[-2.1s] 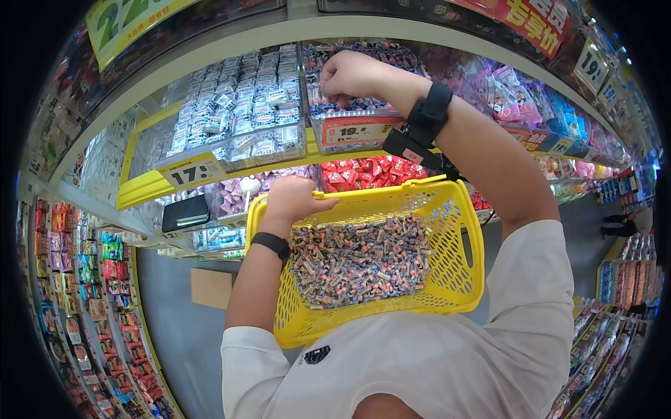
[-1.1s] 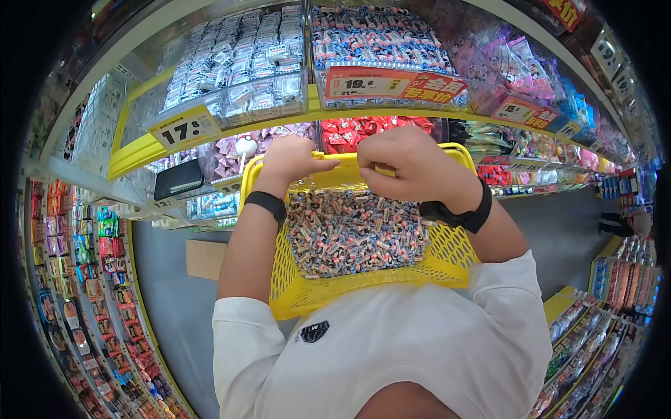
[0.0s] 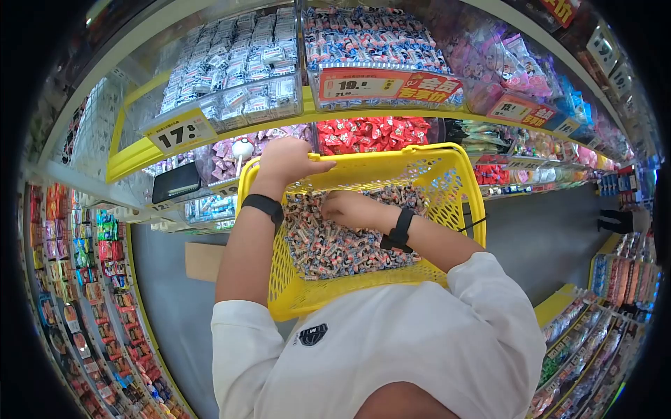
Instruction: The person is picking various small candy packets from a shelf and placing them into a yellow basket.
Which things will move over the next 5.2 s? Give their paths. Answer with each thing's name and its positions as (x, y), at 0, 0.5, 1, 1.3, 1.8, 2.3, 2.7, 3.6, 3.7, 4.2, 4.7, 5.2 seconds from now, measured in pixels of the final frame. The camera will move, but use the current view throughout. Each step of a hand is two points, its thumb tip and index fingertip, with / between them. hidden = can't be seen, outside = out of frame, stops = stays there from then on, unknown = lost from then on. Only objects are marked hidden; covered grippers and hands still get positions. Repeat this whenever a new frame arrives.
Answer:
small blue-and-white wrapped candy: (328, 215) (352, 159) (353, 29) (342, 39) (333, 51) hidden hidden hidden hidden hidden hidden hidden
small blue-and-white wrapped candy: hidden hidden hidden hidden hidden hidden hidden hidden hidden (318, 216) (334, 169) (394, 92)
right hand: (332, 217)/(325, 216) (352, 163)/(337, 157) (364, 46)/(355, 34) (344, 36)/(341, 36) (327, 43)/(333, 48) (339, 31)/(344, 29) (384, 74)/(393, 74) (322, 236)/(307, 227) (320, 234)/(307, 226) (321, 217)/(317, 215) (347, 191)/(334, 182) (398, 107)/(389, 88)

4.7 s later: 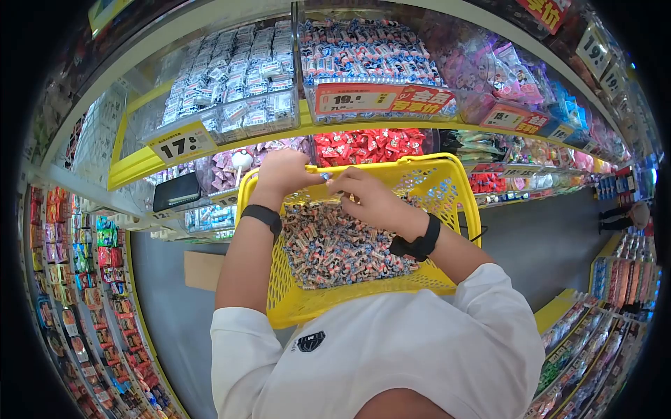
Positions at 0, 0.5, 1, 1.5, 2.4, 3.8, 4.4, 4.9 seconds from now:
small blue-and-white wrapped candy: (330, 180) (386, 107) (351, 40) (334, 66) hidden hidden hidden hidden
small blue-and-white wrapped candy: hidden hidden hidden hidden hidden hidden (312, 231) (322, 217)
right hand: (343, 201)/(330, 193) (390, 121)/(381, 103) (355, 42)/(349, 34) (331, 61)/(333, 59) (358, 73)/(362, 69) (320, 240)/(306, 234) (316, 233)/(313, 228) (326, 222)/(321, 217)

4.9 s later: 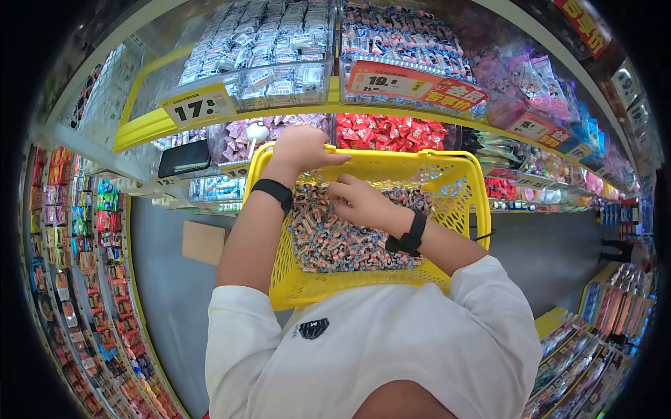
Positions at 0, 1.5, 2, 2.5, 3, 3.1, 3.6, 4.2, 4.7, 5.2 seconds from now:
small blue-and-white wrapped candy: (334, 200) (382, 44) (385, 45) (382, 47) hidden hidden hidden hidden hidden hidden
right hand: (339, 206)/(334, 200) (383, 37)/(382, 38) (384, 38)/(386, 44) (381, 42)/(378, 43) (382, 40)/(370, 32) (381, 43)/(370, 36) (387, 19)/(383, 21) (427, 33)/(426, 33) (368, 190)/(371, 188) (347, 218)/(341, 212)

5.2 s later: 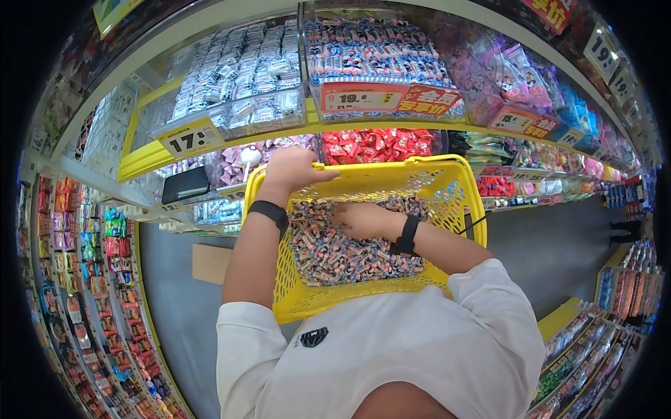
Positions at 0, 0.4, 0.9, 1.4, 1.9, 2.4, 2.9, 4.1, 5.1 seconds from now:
small blue-and-white wrapped candy: hidden hidden (336, 238) (331, 228) (325, 210) (379, 89) (383, 40) (366, 60) hidden
right hand: (344, 231)/(337, 226) (345, 244)/(331, 231) (341, 246)/(337, 238) (334, 238)/(334, 232) (329, 209)/(321, 206) (392, 93)/(386, 80) (377, 44)/(374, 42) (360, 69)/(362, 62) (361, 54)/(366, 51)

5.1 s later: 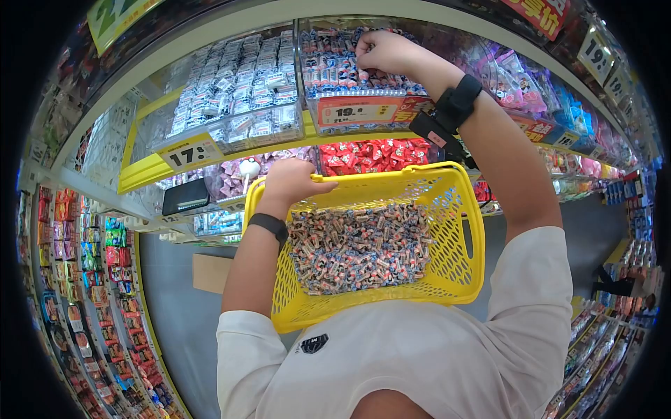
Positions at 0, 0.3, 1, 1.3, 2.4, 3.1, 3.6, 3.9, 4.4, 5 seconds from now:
small blue-and-white wrapped candy: hidden hidden hidden hidden hidden hidden (321, 232) (332, 217) (345, 197) (382, 181)
right hand: (356, 65)/(361, 62) (355, 73)/(360, 70) (369, 47)/(371, 49) (361, 69)/(364, 69) (333, 221)/(336, 217) (324, 240)/(318, 234) (323, 234)/(323, 233) (332, 216)/(327, 215) (348, 190)/(342, 188) (384, 177)/(371, 165)

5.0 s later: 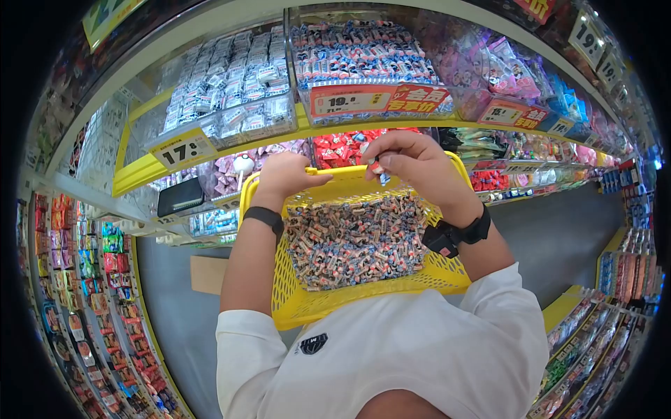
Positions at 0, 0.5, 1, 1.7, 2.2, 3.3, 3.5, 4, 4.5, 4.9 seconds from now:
small blue-and-white wrapped candy: (377, 170) (401, 47) (381, 38) (365, 65) hidden hidden hidden hidden hidden hidden
small blue-and-white wrapped candy: hidden hidden hidden hidden hidden hidden hidden hidden (340, 232) (342, 199)
right hand: (380, 166)/(365, 154) (408, 55)/(392, 45) (381, 27)/(370, 33) (355, 51)/(356, 59) (356, 48)/(358, 56) (364, 214)/(367, 212) (356, 228)/(355, 226) (346, 241)/(339, 238) (346, 235)/(339, 230) (351, 210)/(336, 196)

